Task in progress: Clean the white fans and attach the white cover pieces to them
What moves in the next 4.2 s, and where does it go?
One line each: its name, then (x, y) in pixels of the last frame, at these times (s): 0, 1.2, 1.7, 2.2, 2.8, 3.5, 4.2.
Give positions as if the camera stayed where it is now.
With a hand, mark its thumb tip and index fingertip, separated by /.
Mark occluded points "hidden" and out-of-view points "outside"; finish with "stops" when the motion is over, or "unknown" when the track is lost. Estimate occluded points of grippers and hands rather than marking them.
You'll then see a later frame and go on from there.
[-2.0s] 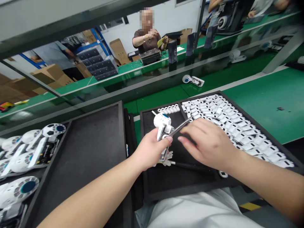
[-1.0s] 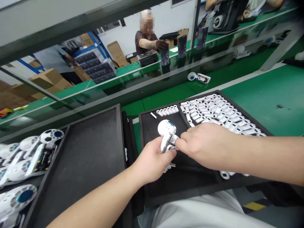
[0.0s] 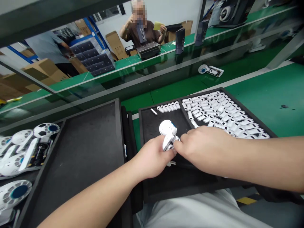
white handheld fan: (169, 134) (142, 99) stops
white handheld fan: hidden hidden (24, 200) (115, 131) (154, 114) (154, 114) (146, 102)
cloth-wrapped hammer: (173, 163) (173, 163) (173, 163) (173, 163) (173, 163) (173, 163) (173, 142)
white cover piece: hidden hidden hidden (169, 131) (174, 129) (161, 126) (145, 116)
left hand: (176, 152)/(172, 152) (60, 150)/(45, 139) outside (91, 175)/(99, 139) (178, 141)/(161, 111) (165, 138)/(157, 113) (155, 132)/(146, 110)
right hand: (190, 151)/(188, 151) (150, 115)/(153, 114) unknown

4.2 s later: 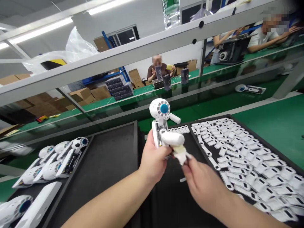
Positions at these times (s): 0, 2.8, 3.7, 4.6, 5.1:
white handheld fan: (160, 124) (193, 102) stops
white handheld fan: hidden (109, 155) (186, 138) (162, 130) (152, 125)
cloth-wrapped hammer: (184, 158) (185, 181) (185, 181) (218, 168) (203, 171)
white cover piece: hidden hidden (184, 155) (164, 144) (154, 134)
left hand: (170, 148)/(163, 130) (118, 150)/(118, 150) (191, 166)/(175, 132) (172, 158)/(163, 135) (161, 142)/(155, 130)

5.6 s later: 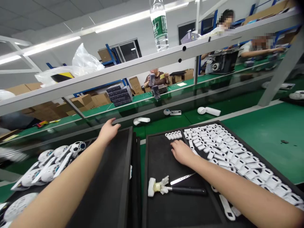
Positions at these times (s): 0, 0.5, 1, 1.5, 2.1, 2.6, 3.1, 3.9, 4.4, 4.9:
soccer-ball patterned fan: (75, 154) (75, 154) (74, 146) (157, 135) (155, 137) (131, 138) (136, 134) (127, 119) (121, 121) (140, 126)
cloth-wrapped hammer: (171, 189) (171, 189) (171, 189) (171, 189) (171, 189) (168, 176) (162, 155) hidden hidden (179, 174)
white cover piece: hidden (167, 154) (171, 156) (161, 147) (157, 148) (129, 146) (134, 142) (126, 126) (120, 125) (140, 138)
right hand: (171, 151)/(171, 148) (165, 154)/(165, 150) (173, 155)/(169, 154) (159, 147)/(163, 141) (158, 148)/(158, 141) (184, 184)/(182, 186) (175, 175)/(172, 173) unknown

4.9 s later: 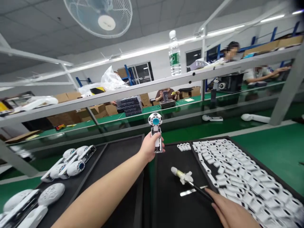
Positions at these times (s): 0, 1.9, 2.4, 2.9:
soccer-ball patterned fan: (156, 131) (157, 139) (156, 141) (161, 141)
cloth-wrapped hammer: (190, 183) hidden (224, 193) (188, 173)
white cover piece: (157, 141) (159, 149) (158, 150) (162, 148)
left hand: (161, 133)/(158, 135) (156, 141)/(157, 141) (146, 137)/(158, 137) (154, 140)/(160, 140)

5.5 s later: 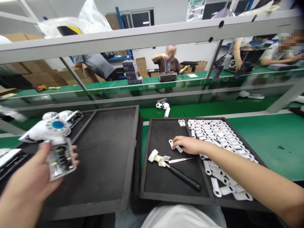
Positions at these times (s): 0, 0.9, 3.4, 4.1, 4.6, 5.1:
white handheld fan: hidden (165, 136) (156, 127) (165, 151) (151, 132) (150, 131)
cloth-wrapped hammer: (169, 167) hidden hidden (190, 127) (182, 166) (179, 170)
white cover piece: (172, 144) (175, 159) (157, 138) (167, 167) (157, 147) (153, 144)
right hand: (185, 146)/(173, 148) (180, 159)/(172, 153) unknown

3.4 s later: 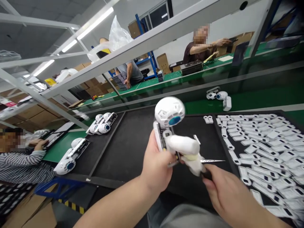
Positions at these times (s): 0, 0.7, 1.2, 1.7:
white handheld fan: (167, 127) (177, 150) (163, 131) (163, 130)
cloth-wrapped hammer: hidden (210, 127) (201, 168) (197, 171)
white cover piece: (168, 137) (178, 165) (169, 146) (166, 143)
left hand: (176, 158)/(170, 138) (190, 183)/(185, 163) (180, 162)/(171, 142) (179, 158)/(169, 142)

